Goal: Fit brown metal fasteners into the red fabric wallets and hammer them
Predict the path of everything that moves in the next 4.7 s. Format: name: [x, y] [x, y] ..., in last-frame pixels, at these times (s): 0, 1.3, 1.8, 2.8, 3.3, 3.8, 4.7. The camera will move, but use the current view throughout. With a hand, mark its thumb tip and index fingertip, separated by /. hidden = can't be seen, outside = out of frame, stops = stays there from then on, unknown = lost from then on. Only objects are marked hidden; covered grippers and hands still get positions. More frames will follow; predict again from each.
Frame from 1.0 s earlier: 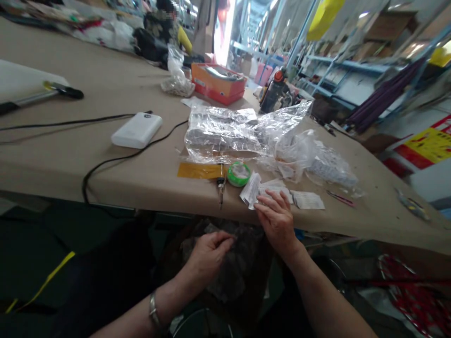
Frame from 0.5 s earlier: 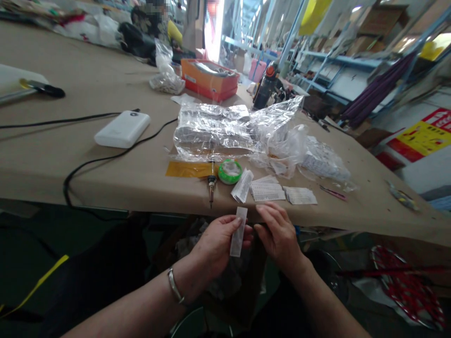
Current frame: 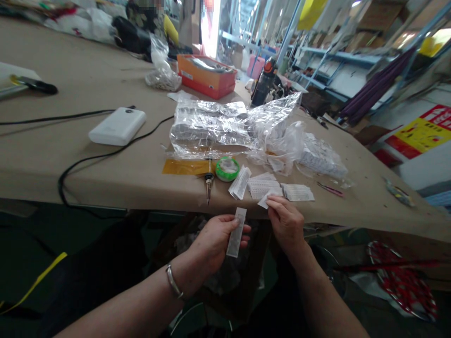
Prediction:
white care label: [236, 233] [234, 238] [231, 235] [233, 250] [228, 259] [222, 255] [214, 232]
white care label: hidden [300, 202] [234, 232] hidden hidden hidden hidden
left hand: [242, 221]/[247, 222] [242, 225]/[244, 227] [244, 223]/[243, 224] [246, 233]/[249, 245] [243, 245]/[243, 258] [238, 240]/[237, 250] [222, 232]/[220, 248]
right hand: [270, 208]/[264, 204] [302, 210]/[297, 203] [238, 246]/[227, 244] [240, 227]/[243, 231] [235, 250]/[225, 236] [229, 243]/[226, 222] [219, 229]/[221, 230]

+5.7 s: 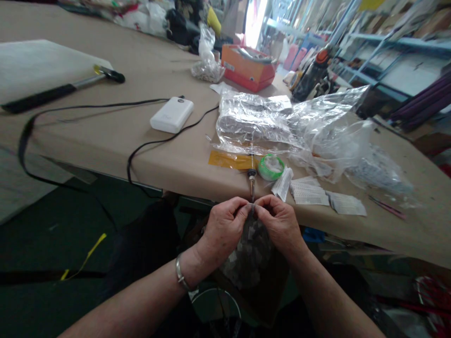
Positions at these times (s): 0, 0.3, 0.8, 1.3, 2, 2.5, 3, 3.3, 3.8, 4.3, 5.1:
white care label: hidden hidden hidden hidden [285, 223] [277, 232] [284, 236] [284, 237] [278, 240] [278, 237] [273, 239]
white care label: hidden hidden hidden hidden hidden [306, 205] [286, 234] hidden hidden hidden hidden
white care label: hidden hidden hidden hidden hidden hidden hidden hidden [346, 214] [281, 233] hidden
left hand: [250, 207]/[254, 213] [251, 205]/[254, 211] [250, 202]/[253, 210] [239, 218]/[240, 212] [289, 214]/[293, 219] [284, 224]/[286, 224] [298, 225]/[298, 227] [295, 227]/[294, 228] [287, 231]/[288, 231] [293, 231]/[292, 227] [282, 226]/[286, 228]
right hand: [255, 208]/[256, 211] [257, 206]/[257, 210] [256, 204]/[256, 208] [285, 209]/[289, 192] [294, 243]/[288, 239] [310, 214]/[304, 207] [288, 246]/[281, 246] [301, 244]/[293, 236] [348, 224]/[342, 214] [283, 249]/[273, 244] [286, 252]/[286, 235]

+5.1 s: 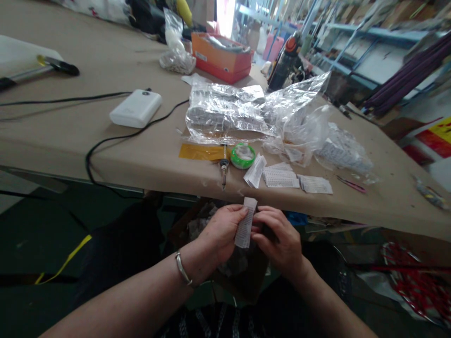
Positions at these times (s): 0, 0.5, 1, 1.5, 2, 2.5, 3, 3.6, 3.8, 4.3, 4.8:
white care label: [245, 223] [247, 238] [242, 247] [233, 241] [225, 236] [220, 235] [222, 205] [223, 195] [224, 193] [223, 191] hidden
left hand: [253, 210]/[257, 212] [262, 224]/[265, 232] [257, 236]/[256, 246] [248, 230]/[246, 238] [238, 224]/[238, 232] [232, 217]/[232, 229] [227, 210]/[232, 212] [221, 195]/[225, 201] [220, 194]/[224, 201] [219, 191]/[223, 200] [216, 211]/[219, 205]
right hand: [255, 233]/[255, 218] [254, 215]/[256, 219] [257, 239]/[243, 228] [239, 230]/[230, 213] [234, 221]/[229, 208] [231, 212]/[232, 213] [226, 202]/[228, 205] [227, 195]/[227, 199] [228, 195]/[228, 198] [228, 192]/[228, 196] [256, 196]/[258, 180]

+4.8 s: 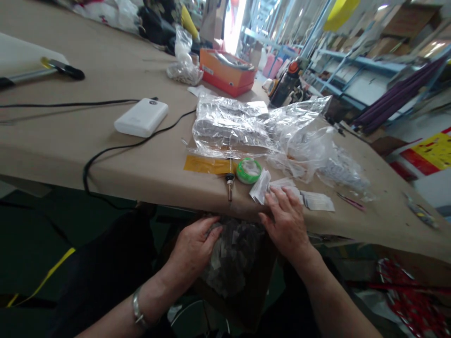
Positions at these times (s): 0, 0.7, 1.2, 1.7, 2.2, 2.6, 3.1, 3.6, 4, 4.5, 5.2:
white care label: hidden [260, 226] [255, 240] [265, 241] [260, 244] [259, 245] [253, 242] [253, 247] [250, 260] [245, 257] [240, 257]
white care label: hidden hidden hidden hidden [319, 204] [327, 212] hidden hidden hidden hidden hidden
left hand: [220, 228]/[223, 221] [265, 224]/[268, 225] [263, 226]/[266, 229] [280, 229]/[281, 230] [268, 230]/[271, 233] [268, 231]/[272, 234] [264, 230]/[264, 229] [260, 230]/[267, 236] [265, 244]/[269, 252] [260, 244]/[260, 250] [256, 240]/[255, 252]
right hand: [262, 213]/[264, 196] [273, 241]/[266, 230] [290, 213]/[284, 209] [270, 250]/[262, 249] [311, 220]/[314, 205] [327, 226]/[322, 217] [257, 252]/[248, 249] [273, 235]/[272, 227] [258, 236]/[260, 237] [256, 238]/[248, 223] [254, 234]/[253, 233]

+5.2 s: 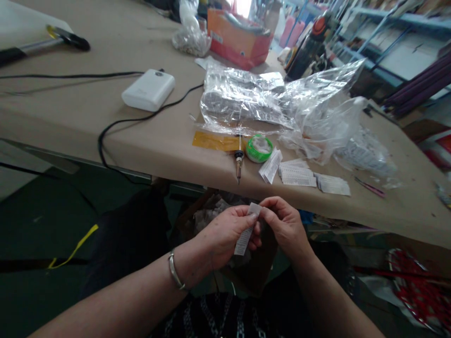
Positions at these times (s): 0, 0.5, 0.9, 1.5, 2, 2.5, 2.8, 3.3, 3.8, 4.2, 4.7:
white care label: [247, 230] [241, 208] [236, 192] [238, 185] [238, 184] hidden hidden hidden hidden hidden hidden
white care label: hidden hidden hidden hidden hidden hidden hidden [281, 174] [262, 210] [263, 214] [265, 216]
left hand: [263, 216]/[261, 226] [254, 211]/[252, 223] [238, 195]/[242, 198] [236, 186]/[240, 193] [235, 185]/[239, 192] [217, 194]/[220, 188] [221, 201]/[226, 203] [248, 210]/[249, 216] [269, 199]/[272, 201] [270, 203]/[274, 205] [280, 205]/[278, 207]
right hand: [261, 210]/[260, 210] [248, 204]/[249, 208] [241, 192]/[242, 196] [241, 187]/[242, 191] [242, 186]/[242, 189] [260, 160]/[260, 149] [278, 162]/[276, 161] [278, 188]/[271, 184] [285, 206]/[286, 189] [300, 195]/[294, 191] [267, 228]/[260, 228]

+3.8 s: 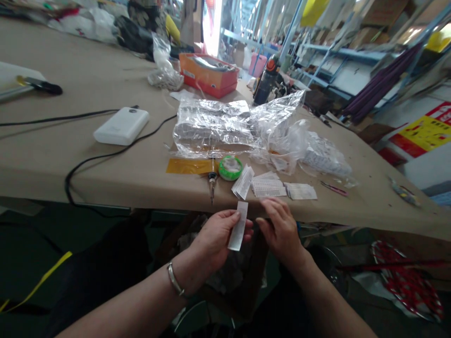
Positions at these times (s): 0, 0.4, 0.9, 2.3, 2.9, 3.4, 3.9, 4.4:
white care label: [238, 226] [239, 231] [240, 232] [240, 239] [230, 229] [227, 234] [227, 260] [231, 267]
white care label: hidden hidden hidden [256, 221] [236, 228] hidden hidden hidden
left hand: [243, 215]/[246, 216] [246, 219]/[249, 220] [251, 220]/[251, 221] [245, 228]/[249, 227] [232, 233]/[231, 232] [231, 233]/[231, 233] [239, 238]/[243, 244] [245, 252]/[246, 259]
right hand: [258, 220]/[256, 203] [272, 206]/[266, 203] [243, 244]/[237, 245] [263, 242]/[256, 241] [229, 269]/[217, 272] [230, 273]/[217, 270] [234, 231]/[237, 235] [237, 258]/[227, 243]

